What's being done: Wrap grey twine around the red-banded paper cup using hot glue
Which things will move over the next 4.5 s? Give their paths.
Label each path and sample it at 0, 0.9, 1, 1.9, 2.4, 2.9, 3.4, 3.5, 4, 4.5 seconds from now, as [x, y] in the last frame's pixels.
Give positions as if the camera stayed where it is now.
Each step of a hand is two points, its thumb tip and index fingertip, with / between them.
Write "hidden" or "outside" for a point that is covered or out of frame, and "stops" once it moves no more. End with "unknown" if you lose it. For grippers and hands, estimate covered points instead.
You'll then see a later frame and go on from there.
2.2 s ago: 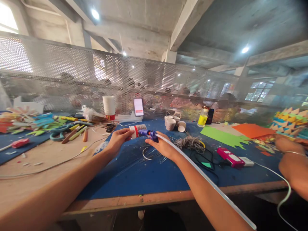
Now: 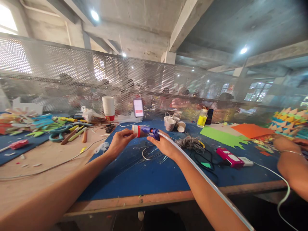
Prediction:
red-banded paper cup wrapped in twine: [140, 131] [136, 130] [136, 129] [141, 129] [143, 135] [147, 142] [148, 143] stops
blue hot glue gun with glue stick: [153, 133] [161, 132] [161, 135] [160, 138] stops
left hand: [137, 134]/[137, 137] [133, 131]/[133, 133] [133, 131]/[133, 133] [136, 133]/[137, 131] [139, 136]/[140, 137] [142, 142]/[143, 144] [143, 144]/[144, 145] stops
right hand: [149, 138]/[151, 136] [163, 138]/[166, 133] [164, 141]/[166, 136] [145, 147]/[142, 140] [149, 137]/[148, 139] [150, 135]/[150, 135] [151, 134]/[151, 135] stops

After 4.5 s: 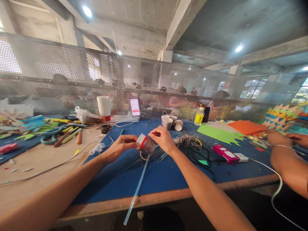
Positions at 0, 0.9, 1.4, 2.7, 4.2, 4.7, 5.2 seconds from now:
red-banded paper cup wrapped in twine: [145, 144] [143, 134] [141, 133] [145, 146] [144, 145] [141, 139] [137, 133]
left hand: [140, 144]/[141, 147] [136, 136]/[137, 136] [134, 134]/[136, 133] [139, 143]/[140, 146] [139, 143]/[140, 145] [138, 138]/[140, 139] [133, 134]/[135, 134]
right hand: [149, 134]/[150, 136] [154, 130]/[154, 130] [146, 137]/[149, 129] [149, 141]/[144, 137] [149, 137]/[148, 135] [148, 136]/[147, 135] [159, 136]/[160, 133]

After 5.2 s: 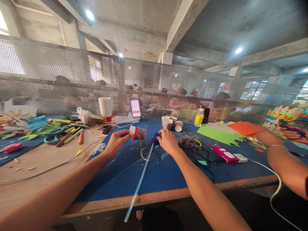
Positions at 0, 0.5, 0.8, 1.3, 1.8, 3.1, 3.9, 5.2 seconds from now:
blue hot glue gun with glue stick: [156, 138] [155, 134] [159, 129] [149, 132] [148, 132] stops
right hand: [159, 137]/[160, 133] [160, 137]/[160, 133] [157, 132]/[158, 130] [146, 137]/[148, 136] [145, 138]/[147, 138] [145, 138]/[148, 135] [144, 139]/[147, 135] [144, 141]/[146, 136]

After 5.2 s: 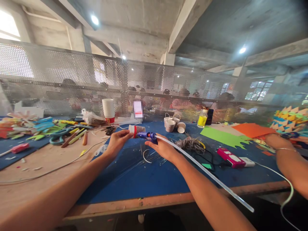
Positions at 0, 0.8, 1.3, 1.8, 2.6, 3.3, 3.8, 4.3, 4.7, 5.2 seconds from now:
red-banded paper cup wrapped in twine: [137, 131] [138, 132] [139, 133] [138, 132] [141, 131] [144, 139] [148, 145] stops
blue hot glue gun with glue stick: [150, 137] [152, 134] [154, 132] [158, 139] [154, 140] stops
left hand: [134, 133]/[135, 134] [136, 135]/[137, 134] [135, 134]/[136, 135] [134, 133]/[135, 134] [136, 132]/[137, 133] [140, 138]/[141, 140] [143, 144]/[143, 147] stops
right hand: [146, 142]/[148, 138] [148, 140]/[150, 136] [151, 136]/[153, 135] [160, 145]/[163, 140] [148, 141]/[146, 139] [151, 134]/[150, 136] [152, 132]/[152, 134] stops

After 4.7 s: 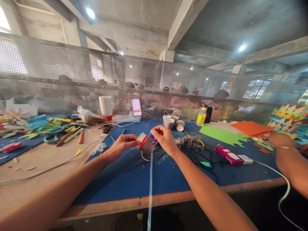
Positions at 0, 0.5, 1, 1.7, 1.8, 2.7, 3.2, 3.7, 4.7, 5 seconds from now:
red-banded paper cup wrapped in twine: [146, 143] [147, 144] [147, 144] [147, 144] [147, 144] [144, 136] [143, 137] [140, 134] [136, 131] [135, 130]
blue hot glue gun with glue stick: [153, 137] [153, 137] [153, 137] [153, 137] [153, 137] [153, 137] [153, 137] [153, 137] [154, 138] [158, 128]
left hand: [141, 142]/[142, 144] [141, 143]/[141, 146] [141, 144]/[141, 147] [141, 144]/[141, 147] [141, 144]/[141, 147] [139, 138]/[140, 139] [139, 138]/[139, 140] [137, 135]/[139, 137] [133, 132]/[134, 133] [132, 131]/[133, 132]
right hand: [152, 130]/[152, 133] [152, 131]/[153, 133] [152, 132]/[152, 135] [151, 135]/[151, 137] [150, 135]/[151, 138] [148, 135]/[150, 132] [151, 133]/[150, 129] [148, 136]/[147, 133] [159, 142]/[158, 136] [156, 133]/[158, 130]

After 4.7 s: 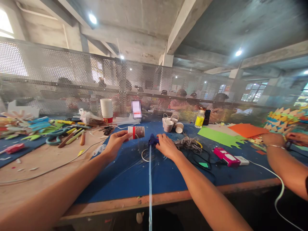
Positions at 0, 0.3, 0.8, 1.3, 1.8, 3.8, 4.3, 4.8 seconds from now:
blue hot glue gun with glue stick: [154, 140] [157, 130] [150, 134] stops
right hand: [159, 143]/[158, 137] [156, 135]/[158, 132] [147, 139]/[148, 139] [146, 140]/[148, 138] [145, 140]/[148, 138] [144, 143]/[149, 142] [144, 143]/[149, 142] unknown

